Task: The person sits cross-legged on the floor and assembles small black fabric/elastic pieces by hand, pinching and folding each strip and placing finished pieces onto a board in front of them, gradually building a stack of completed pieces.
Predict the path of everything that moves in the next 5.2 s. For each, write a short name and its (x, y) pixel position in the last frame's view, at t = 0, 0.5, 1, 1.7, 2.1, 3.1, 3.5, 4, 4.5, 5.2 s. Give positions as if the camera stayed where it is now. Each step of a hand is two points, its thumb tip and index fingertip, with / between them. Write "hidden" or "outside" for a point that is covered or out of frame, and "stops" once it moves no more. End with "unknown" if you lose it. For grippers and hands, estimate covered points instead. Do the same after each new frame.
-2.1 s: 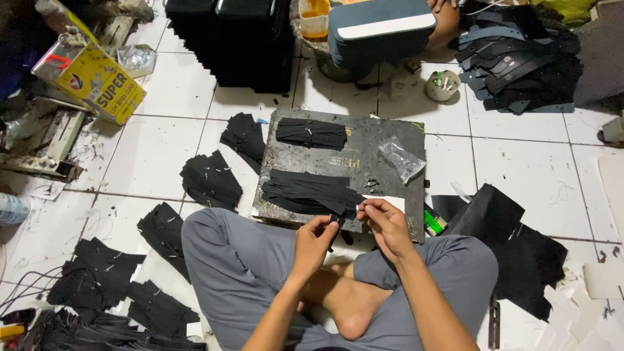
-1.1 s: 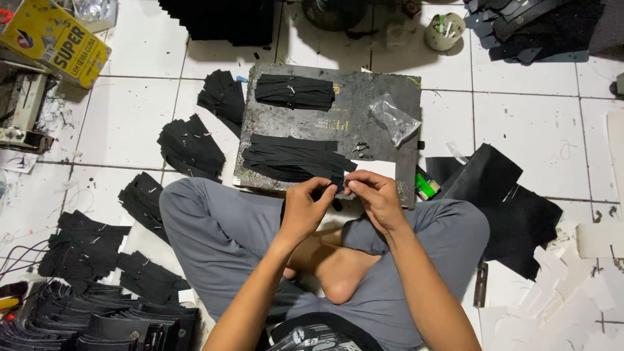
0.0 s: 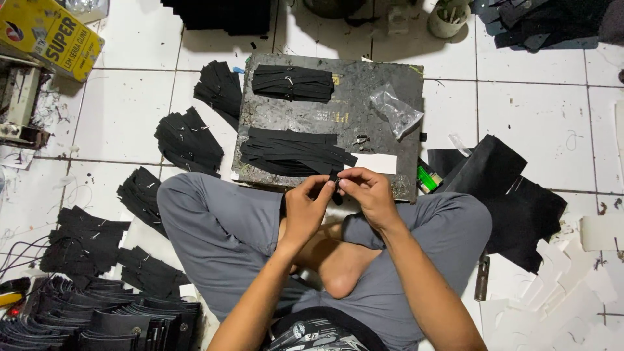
black zipper strip: (336, 189) (334, 197) (335, 200) (335, 189) (328, 194) (328, 192) (296, 111) (291, 135) (324, 187) (322, 193)
left hand: (330, 184)/(332, 183) (328, 184)/(329, 188) (329, 187)/(329, 192) (332, 188)/(332, 186) (329, 188)/(328, 186) (321, 174)/(320, 171) (283, 93)/(286, 88) (278, 122)/(285, 119) (321, 185)/(323, 182) (320, 190)/(323, 189)
right hand: (340, 183)/(340, 175) (342, 181)/(338, 177) (340, 182)/(337, 179) (340, 180)/(336, 177) (337, 185)/(335, 177) (336, 172)/(341, 150) (293, 216)/(309, 118) (287, 229)/(307, 147) (324, 179)/(324, 172) (324, 188)/(324, 180)

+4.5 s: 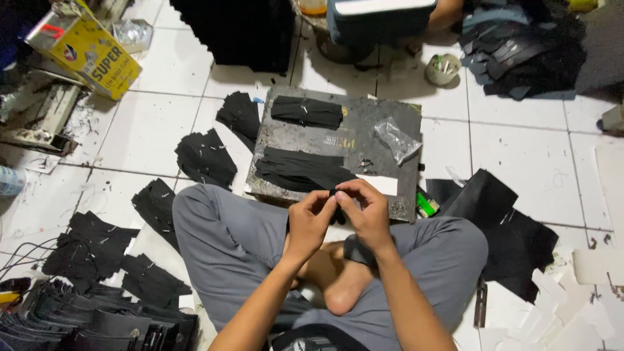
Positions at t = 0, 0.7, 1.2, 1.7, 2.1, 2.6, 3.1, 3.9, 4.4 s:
left hand: (334, 201)/(336, 198) (332, 205)/(334, 205) stops
right hand: (337, 195)/(337, 189) (337, 203)/(337, 197) (338, 204)/(338, 201) (338, 206)/(338, 204) (338, 208)/(339, 206) (335, 206)/(334, 199) (337, 205)/(336, 202) stops

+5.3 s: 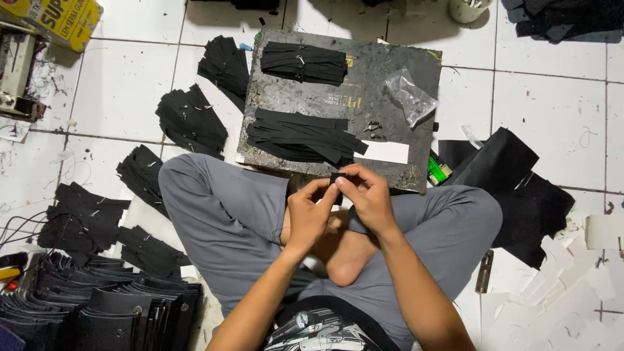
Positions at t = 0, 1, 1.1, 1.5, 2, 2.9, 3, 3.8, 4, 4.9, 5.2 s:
black zipper strip: (335, 180) (335, 180) (334, 180) (333, 182) (336, 184) (332, 181) (328, 182) (316, 179) (310, 178) (317, 111) (313, 65)
left hand: (336, 189)/(337, 184) (326, 178)/(327, 175) (326, 178)/(326, 174) (325, 180)/(326, 178) (328, 183)/(328, 182) (328, 181)/(325, 182) (318, 178)/(317, 179) (300, 175)/(301, 180) (292, 170)/(295, 174) (278, 107)/(273, 108) (254, 60)/(244, 53)
right hand: (339, 181)/(338, 179) (336, 189)/(335, 187) (337, 190)/(336, 188) (335, 190)/(335, 188) (334, 188)/(336, 185) (333, 187)/(332, 182) (333, 189)/(331, 185) (329, 193)/(327, 186) (332, 192)/(326, 178) (356, 113)/(360, 99) (365, 71)/(377, 51)

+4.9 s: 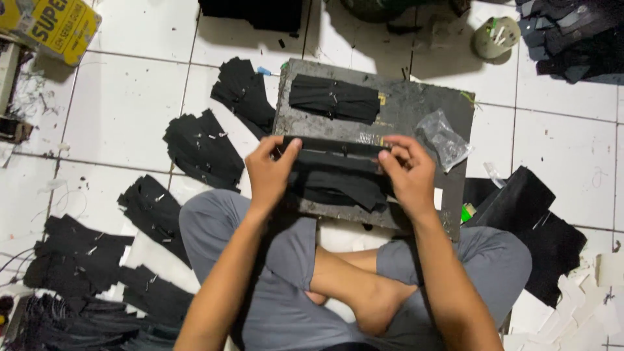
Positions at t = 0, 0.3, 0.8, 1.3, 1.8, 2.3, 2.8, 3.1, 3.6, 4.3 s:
black zipper strip: (337, 147) (330, 97) stops
small metal zipper slider: hidden hidden hidden hidden hidden (364, 233) (363, 232) (371, 215) (370, 184) (403, 162)
left hand: (299, 144)/(293, 145) (269, 88)/(259, 79) (268, 98)/(270, 92) (262, 110)/(266, 102) (307, 203)/(315, 201) (360, 238)/(364, 236) (359, 237)/(361, 235) (370, 225)/(371, 222) (363, 192)/(358, 198) (352, 162)/(351, 158)
right hand: (382, 156)/(385, 141) (388, 108)/(402, 88) (418, 163)/(417, 158) (415, 172)/(414, 167) (425, 176)/(417, 166) (367, 232)/(364, 219) (365, 236)/(365, 224) (372, 221)/(373, 207) (378, 181)/(369, 174) (407, 165)/(407, 156)

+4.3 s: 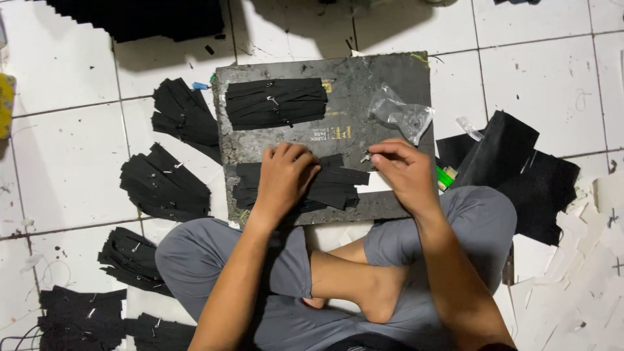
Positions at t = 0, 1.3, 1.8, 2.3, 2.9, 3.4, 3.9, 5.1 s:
black zipper strip: hidden (348, 197) (349, 196) (353, 210) (348, 214) (339, 217) (348, 214) (350, 215)
small metal zipper slider: (369, 156) hidden hidden hidden hidden (366, 163) (379, 205) (361, 204)
left hand: (318, 167)/(315, 162) (341, 175)/(338, 171) (348, 184)/(347, 182) (344, 196)/(347, 196) (348, 209)/(347, 206) (335, 202)/(335, 200) (337, 203)/(341, 203) (343, 215)/(346, 213)
right hand: (373, 158)/(371, 148) (350, 205)/(350, 204) (358, 185)/(355, 179) (356, 204)/(356, 200) (356, 206)/(354, 200) (375, 172)/(371, 167) (386, 200)/(377, 194) (370, 206)/(365, 197)

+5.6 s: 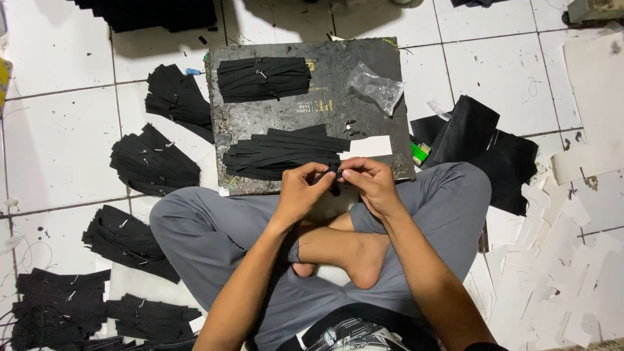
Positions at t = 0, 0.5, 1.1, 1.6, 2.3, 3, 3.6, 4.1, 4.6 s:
right hand: (344, 173)/(343, 165) (340, 175)/(339, 168) (341, 171)/(342, 162) (347, 169)/(342, 164) (351, 173)/(346, 172) (352, 172)/(350, 165) (340, 179)/(338, 177) (337, 177)/(334, 172) (336, 178)/(333, 174)

